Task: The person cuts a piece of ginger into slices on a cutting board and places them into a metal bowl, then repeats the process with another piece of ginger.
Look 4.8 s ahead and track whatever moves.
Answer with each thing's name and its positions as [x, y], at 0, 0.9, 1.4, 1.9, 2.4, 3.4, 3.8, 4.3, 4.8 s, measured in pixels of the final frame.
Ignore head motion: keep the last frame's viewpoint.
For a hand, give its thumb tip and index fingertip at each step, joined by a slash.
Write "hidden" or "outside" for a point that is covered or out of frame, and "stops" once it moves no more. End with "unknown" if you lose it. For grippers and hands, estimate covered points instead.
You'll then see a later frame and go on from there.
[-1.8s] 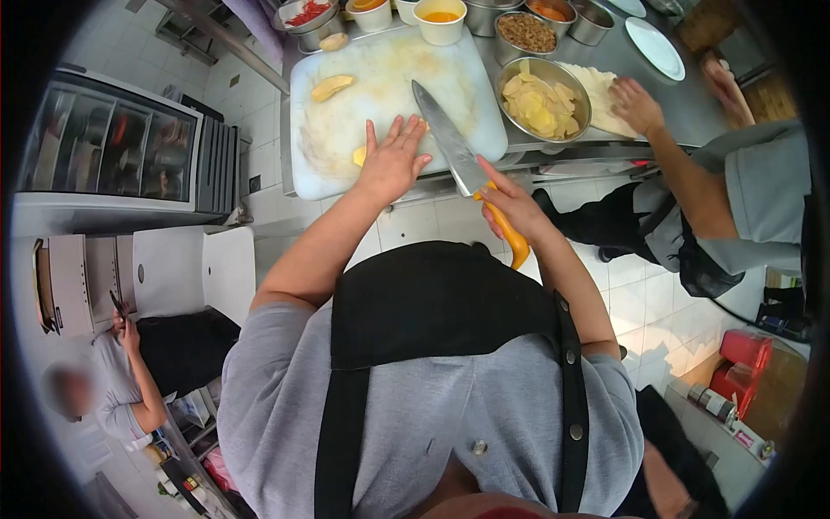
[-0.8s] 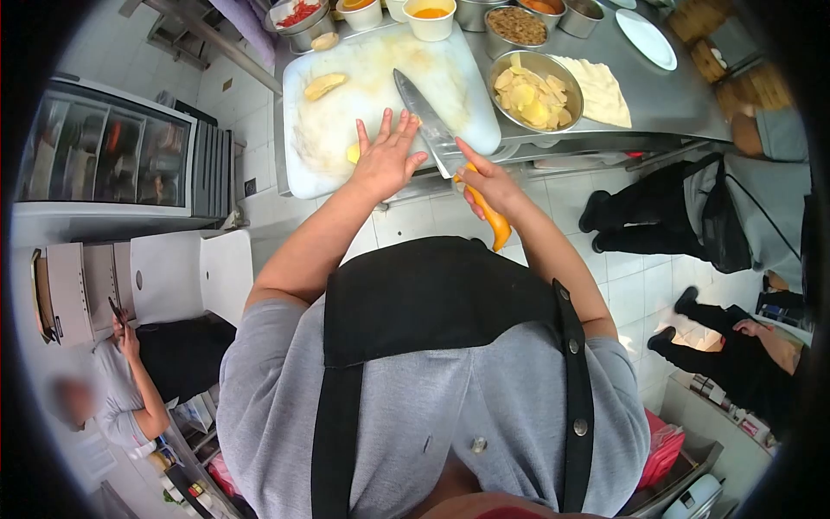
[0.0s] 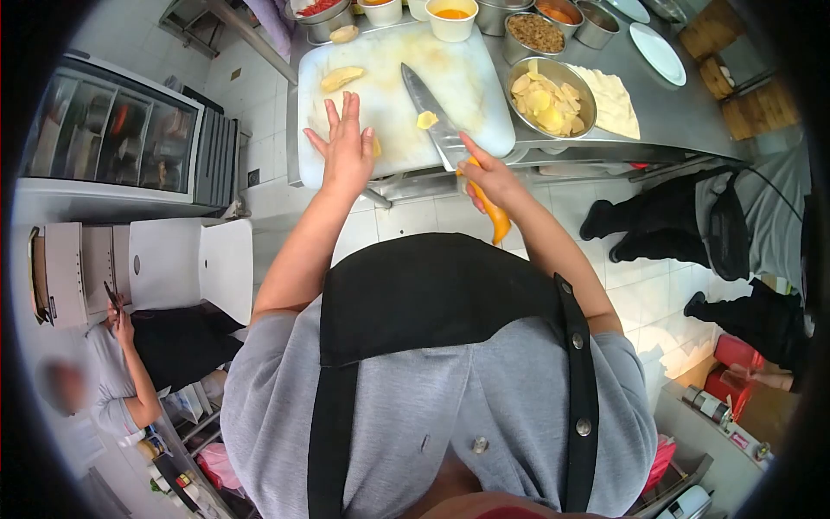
chef's knife with yellow handle: [453, 147] [435, 127] [489, 160] [492, 167] [497, 171] [478, 169] [469, 166] [460, 159] [454, 157]
small peeled ginger piece: [427, 119] [382, 100] [430, 122] hidden hidden [433, 131] stops
left hand: [369, 131]/[353, 96] [392, 97]/[400, 92] [424, 121]/[418, 112] [448, 113]/[435, 107] [545, 76]/[545, 72] [437, 162]/[430, 124] [442, 168]/[431, 124] unknown
right hand: [460, 168]/[461, 139] [454, 179]/[457, 129] [498, 191]/[501, 158] [500, 193]/[503, 159] [499, 193]/[503, 157] [490, 195]/[491, 164] [479, 190]/[482, 159] [467, 182]/[472, 153] [461, 181]/[466, 151]

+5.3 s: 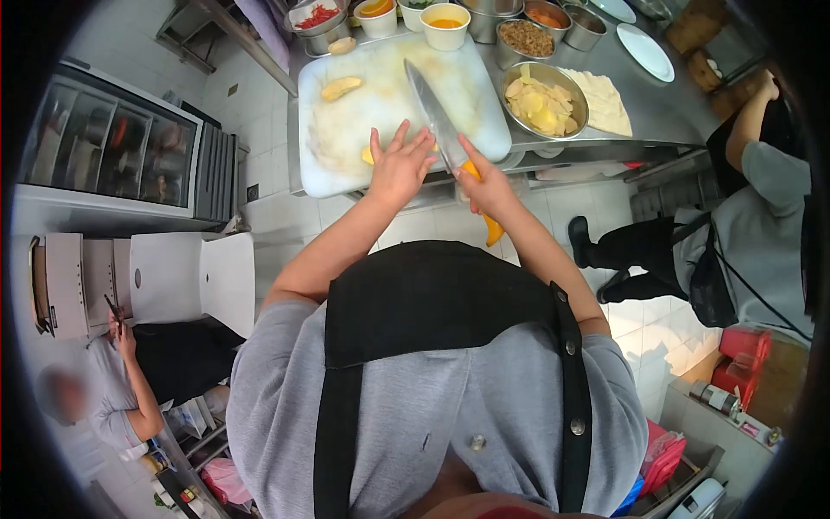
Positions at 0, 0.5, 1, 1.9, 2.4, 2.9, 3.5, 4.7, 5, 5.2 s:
chef's knife with yellow handle: [451, 145] [495, 122] [544, 126] [624, 139] [568, 141] [463, 152] [461, 155] [455, 173] stops
small peeled ginger piece: [432, 145] [465, 124] [501, 102] hidden hidden hidden hidden hidden hidden hidden
small peeled ginger piece: [368, 154] [368, 154] [368, 154] [368, 154] [368, 154] [368, 154] [397, 141] [415, 142] stops
left hand: [434, 163]/[429, 138] [434, 124]/[434, 111] [512, 79]/[519, 80] [552, 92]/[568, 82] [485, 83]/[489, 72] [344, 152]/[334, 141] [393, 141]/[389, 136] [411, 156]/[411, 138] [420, 170]/[410, 139] [421, 173]/[413, 139]
right hand: [458, 175]/[462, 139] [505, 157]/[506, 117] [547, 158]/[553, 122] [617, 164]/[631, 139] [570, 181]/[578, 143] [488, 189]/[481, 149] [474, 181]/[470, 146] [474, 193]/[466, 167] stops

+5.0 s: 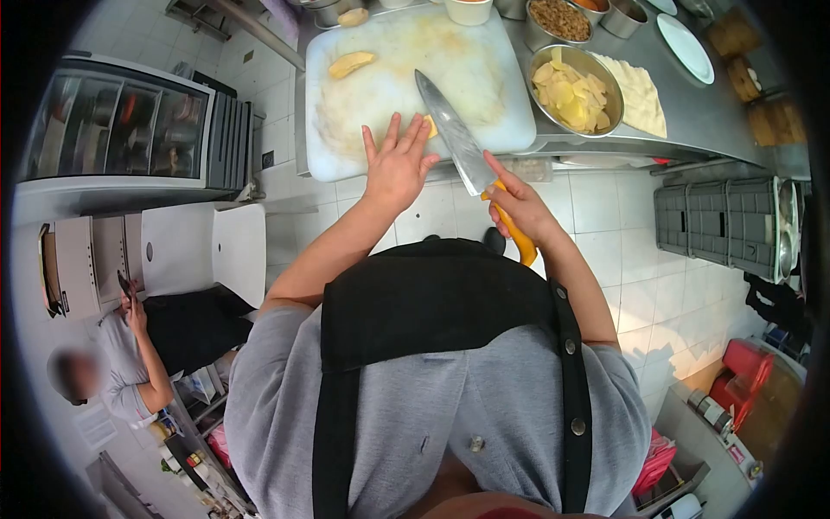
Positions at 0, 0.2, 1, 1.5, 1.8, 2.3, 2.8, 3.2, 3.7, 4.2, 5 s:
chef's knife with yellow handle: [472, 165] [471, 164] [477, 163] [470, 164] [463, 158] [459, 159] [453, 162] [484, 139] [502, 148] [590, 159] [611, 168]
left hand: [434, 157]/[425, 123] [435, 160]/[428, 124] [434, 160]/[427, 122] [434, 160]/[427, 123] [435, 161]/[427, 122] [439, 165]/[426, 122] [433, 155]/[416, 115] [426, 146]/[408, 111] [461, 83]/[473, 69] [583, 96]/[590, 93] [530, 66]/[521, 56]
right hand: [489, 190]/[485, 159] [486, 191]/[484, 158] [492, 189]/[490, 158] [484, 191]/[482, 158] [474, 181]/[472, 150] [469, 184]/[468, 150] [461, 184]/[460, 146] [502, 186]/[491, 145] [525, 204]/[523, 153] [596, 218]/[606, 172] [605, 214]/[623, 173]

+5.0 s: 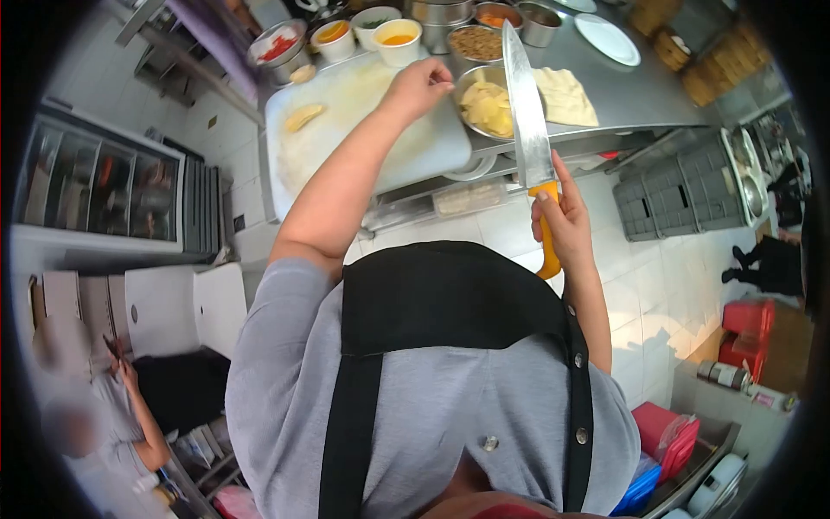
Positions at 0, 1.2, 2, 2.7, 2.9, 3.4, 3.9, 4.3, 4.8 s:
chef's knife with yellow handle: [534, 156] [419, 186] [407, 178] stops
left hand: [451, 90]/[443, 83] [373, 154]/[356, 149] [366, 157]/[346, 152] [367, 163]/[346, 152] [367, 163]/[345, 153] [365, 161]/[344, 155] [364, 160]/[342, 155] [368, 163]/[340, 161] [365, 163]/[346, 156]
right hand: [538, 197]/[548, 157] [439, 204]/[430, 177] [420, 193]/[413, 167] [427, 196]/[420, 171] stops

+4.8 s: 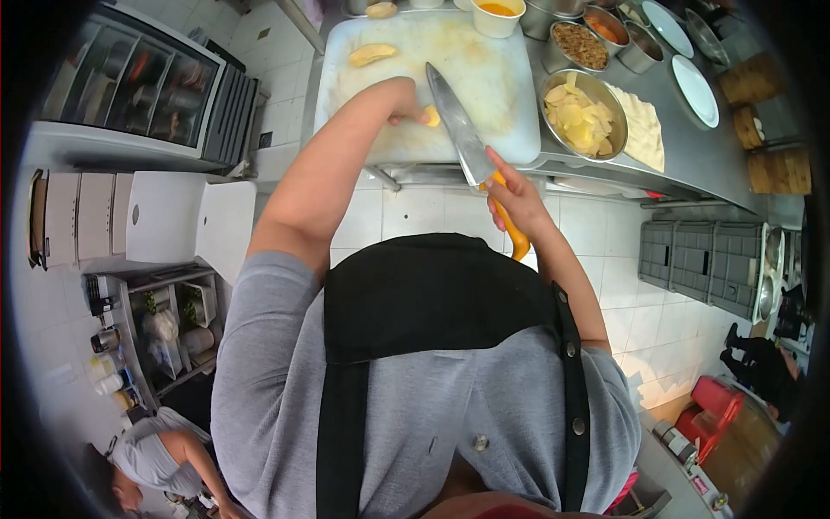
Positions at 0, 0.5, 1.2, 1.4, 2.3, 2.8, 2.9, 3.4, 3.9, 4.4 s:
chef's knife with yellow handle: [475, 158] [492, 163] [488, 170] [487, 170] [483, 171] [481, 171] [479, 169] [478, 170] [477, 168] [471, 165]
small peeled ginger piece: [431, 115] [443, 125] stops
left hand: [425, 125]/[406, 110] [434, 122]/[434, 111] [451, 131]/[427, 121] [451, 128]/[427, 120] [454, 129]/[429, 118] [453, 129]/[428, 116] [453, 130]/[429, 117] [452, 128]/[429, 115] [446, 131]/[424, 123] [441, 135]/[421, 109]
right hand: [488, 184]/[486, 152] [503, 193]/[504, 160] [499, 199]/[499, 168] [497, 200]/[498, 170] [491, 199]/[496, 168] [488, 197]/[492, 166] [487, 196]/[490, 164] [483, 195]/[487, 165] [481, 193]/[487, 164] [475, 188]/[481, 157]

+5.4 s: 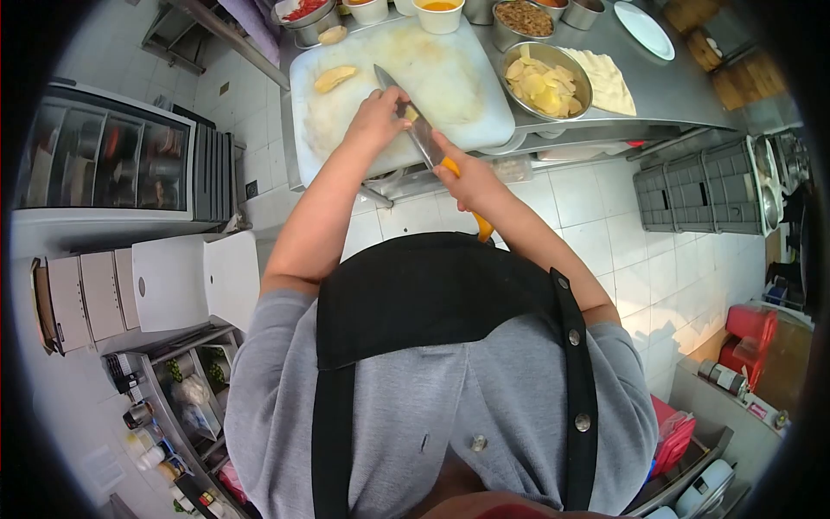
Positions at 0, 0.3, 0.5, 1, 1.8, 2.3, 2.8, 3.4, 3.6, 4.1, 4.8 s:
chef's knife with yellow handle: [433, 151] [441, 144] [467, 147] [471, 151] [519, 144] [593, 141] [558, 121] [584, 103] [605, 110] [595, 106] [505, 127]
small peeled ginger piece: [410, 114] [399, 120] [419, 126] [424, 126] [450, 83] [527, 64] [475, 66] [508, 69] hidden hidden hidden
long peeled ginger piece: [335, 78] [335, 78] [335, 78] [335, 78] [335, 78] [335, 78] [335, 78] [335, 78] [335, 78] [335, 78] [367, 71]
left hand: [410, 126]/[400, 103] [398, 127]/[390, 114] [408, 134]/[402, 120] [423, 128]/[414, 121] [452, 84]/[456, 71] [532, 47]/[562, 62] [473, 58]/[492, 57] [510, 58]/[518, 59] [559, 51]/[549, 51] [538, 103]/[533, 92] [367, 83]/[362, 61]
right hand: [438, 174]/[438, 134] [449, 175]/[451, 135] [476, 173]/[476, 140] [480, 174]/[479, 144] [526, 179]/[531, 140] [593, 176]/[607, 145] [563, 159]/[570, 122] [584, 136]/[596, 106] [605, 140]/[618, 114] [594, 143]/[609, 112] [518, 165]/[517, 146]

